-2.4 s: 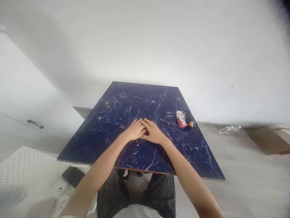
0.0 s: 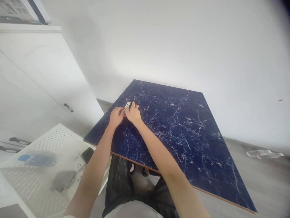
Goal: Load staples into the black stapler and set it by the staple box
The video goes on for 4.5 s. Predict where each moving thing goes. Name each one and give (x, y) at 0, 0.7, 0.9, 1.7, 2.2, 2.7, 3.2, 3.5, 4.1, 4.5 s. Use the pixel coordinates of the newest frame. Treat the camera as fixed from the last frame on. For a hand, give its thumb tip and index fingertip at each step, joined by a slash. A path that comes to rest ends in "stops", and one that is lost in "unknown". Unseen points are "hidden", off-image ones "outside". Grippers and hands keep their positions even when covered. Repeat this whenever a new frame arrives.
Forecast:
silver strip of staples: hidden hidden hidden hidden (138, 107) (137, 108) (135, 110) stops
left hand: (123, 111)/(125, 110) (123, 113)/(126, 110) (123, 113)/(126, 110) (126, 113)/(126, 110) (127, 114)/(126, 111) (128, 116)/(126, 112) (129, 115)/(126, 109) (124, 113)/(125, 110) (119, 111)/(121, 107) (127, 106)/(129, 105)
right hand: (126, 107)/(132, 102) (135, 107)/(132, 106) (137, 105)/(135, 103) (135, 103)/(136, 103) (141, 106)/(140, 106) (138, 108)/(134, 104) (139, 109)/(138, 104) (138, 110)/(136, 107) (142, 108)/(139, 105) (146, 107)/(143, 104)

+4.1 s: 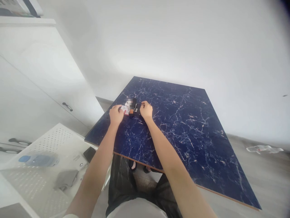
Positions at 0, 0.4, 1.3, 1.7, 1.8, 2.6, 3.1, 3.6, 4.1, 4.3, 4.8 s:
black stapler with orange button: (133, 107) (133, 107) (157, 119) (166, 125) (165, 126) (165, 126) (167, 124) stops
white printed staple box: (129, 102) (130, 103) (155, 114) (163, 119) (160, 120) (157, 119) (160, 117) stops
small red and white staple box: (122, 109) hidden hidden hidden (157, 127) stops
silver strip of staples: (136, 110) (136, 110) (160, 125) (174, 131) (177, 132) (177, 132) (177, 132) (177, 132) (177, 132) (177, 132) (177, 134)
left hand: (120, 110)/(122, 106) (128, 105)/(130, 103) (156, 127)/(157, 115) (170, 132)/(165, 118) (163, 119)/(161, 113) (149, 117)/(152, 113) (162, 132)/(168, 120) (157, 124)/(160, 121) (158, 123)/(159, 119) (157, 121)/(159, 117) (145, 109)/(147, 108)
right hand: (143, 106)/(140, 104) (147, 105)/(144, 102) (181, 118)/(179, 114) (186, 122)/(183, 119) (183, 123)/(180, 120) (173, 129)/(168, 123) (173, 128)/(175, 115) (174, 128)/(173, 123) (184, 129)/(182, 126) (186, 129)/(185, 128) (172, 133)/(173, 134)

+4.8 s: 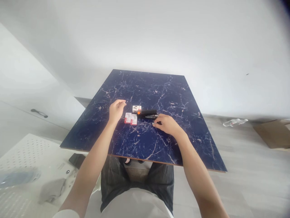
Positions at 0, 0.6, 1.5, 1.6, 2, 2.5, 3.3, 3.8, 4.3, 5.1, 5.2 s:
silver strip of staples: (153, 124) (157, 123) (159, 115) (159, 115) (158, 115) (158, 114) (158, 115) (158, 115) hidden hidden hidden
left hand: (124, 103)/(126, 102) (137, 112)/(140, 110) (136, 111)/(138, 109) (136, 111)/(138, 109) (136, 111)/(138, 109) (136, 111)/(138, 109) (135, 112)/(138, 109) (135, 112)/(139, 110) (138, 117)/(141, 110) stops
right hand: (154, 123)/(154, 124) (160, 124)/(158, 127) (163, 115)/(160, 117) (163, 116)/(160, 118) (162, 116)/(159, 117) (161, 115)/(158, 115) (161, 115)/(160, 114) (161, 116)/(160, 114) (166, 112)/(166, 112) (158, 118)/(157, 115) (158, 118)/(156, 114)

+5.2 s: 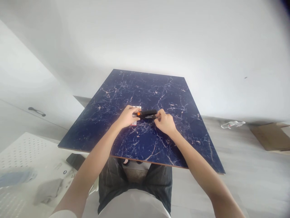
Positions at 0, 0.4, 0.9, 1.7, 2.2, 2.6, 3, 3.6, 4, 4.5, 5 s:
black stapler with orange button: (147, 114) (147, 113) (150, 115) (151, 114) (151, 114) (151, 114) (151, 114) (150, 114) (151, 114) (151, 114) (173, 113)
white printed staple box: (138, 108) (138, 108) (143, 111) (145, 109) (145, 109) (145, 109) (146, 109) (146, 109) (146, 110) (146, 110) (166, 110)
small red and white staple box: hidden hidden hidden (127, 113) (144, 119) (145, 118) (145, 118) (144, 118) (144, 117) (144, 117) (167, 118)
small red and white staple box: (134, 124) (134, 124) (134, 124) (134, 124) (144, 124) (145, 123) (145, 123) (144, 123) (144, 123) (144, 122) (168, 123)
left hand: (139, 119)/(141, 110) (142, 120)/(143, 111) (139, 117)/(142, 112) (129, 120)/(131, 109) (144, 127)/(149, 116) (145, 126)/(147, 114) (145, 126)/(147, 110) unknown
right hand: (157, 119)/(156, 115) (155, 118)/(156, 115) (150, 119)/(153, 109) (151, 119)/(153, 108) (151, 119)/(153, 108) (152, 119)/(152, 110) (152, 119)/(152, 110) (152, 119)/(152, 110) (152, 119)/(152, 110) (152, 119)/(152, 110) (176, 119)/(176, 115)

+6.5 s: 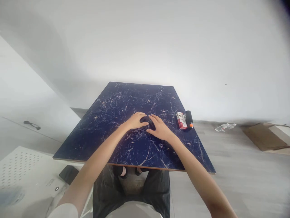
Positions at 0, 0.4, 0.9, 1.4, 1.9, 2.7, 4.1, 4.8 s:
black stapler with orange button: (189, 119) (189, 119) (189, 119) (189, 119) (189, 119) (189, 119) (109, 111) (109, 112)
white printed staple box: (180, 116) (180, 116) (180, 116) (180, 116) (180, 116) (180, 116) (107, 109) (106, 107)
small red and white staple box: (182, 123) (182, 123) (182, 123) (182, 123) (182, 123) (182, 123) (102, 114) (102, 112)
small red and white staple box: (182, 127) (182, 127) (182, 127) (182, 127) (182, 127) (182, 127) (102, 118) hidden
left hand: (148, 123)/(148, 116) (147, 130)/(148, 122) (147, 129)/(149, 122) (147, 129)/(148, 121) (147, 129)/(148, 121) (146, 126)/(147, 121) (99, 111)/(103, 110) (101, 115)/(105, 113)
right hand: (148, 129)/(148, 116) (137, 131)/(136, 117) (137, 132)/(136, 118) (140, 129)/(136, 118) (140, 129)/(136, 118) (142, 127)/(139, 117) (108, 113)/(111, 106) (115, 112)/(113, 110)

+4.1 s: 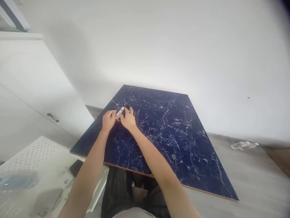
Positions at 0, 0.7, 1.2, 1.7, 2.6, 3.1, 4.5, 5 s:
small red and white staple box: (118, 115) (117, 113) (117, 113) (117, 113) (117, 113) (117, 113) (115, 113) (112, 115)
left hand: (115, 112)/(118, 111) (116, 116)/(119, 114) (120, 119)/(119, 115) (120, 120)/(120, 117) (121, 120)/(119, 120) (121, 119)/(118, 120) (113, 115)/(114, 113) (109, 116)/(109, 116)
right hand: (123, 115)/(126, 108) (129, 114)/(127, 112) (134, 112)/(131, 110) (133, 113)/(134, 110) (136, 111)/(136, 108) (136, 115)/(134, 110) (134, 116)/(133, 116) (134, 115)/(133, 116)

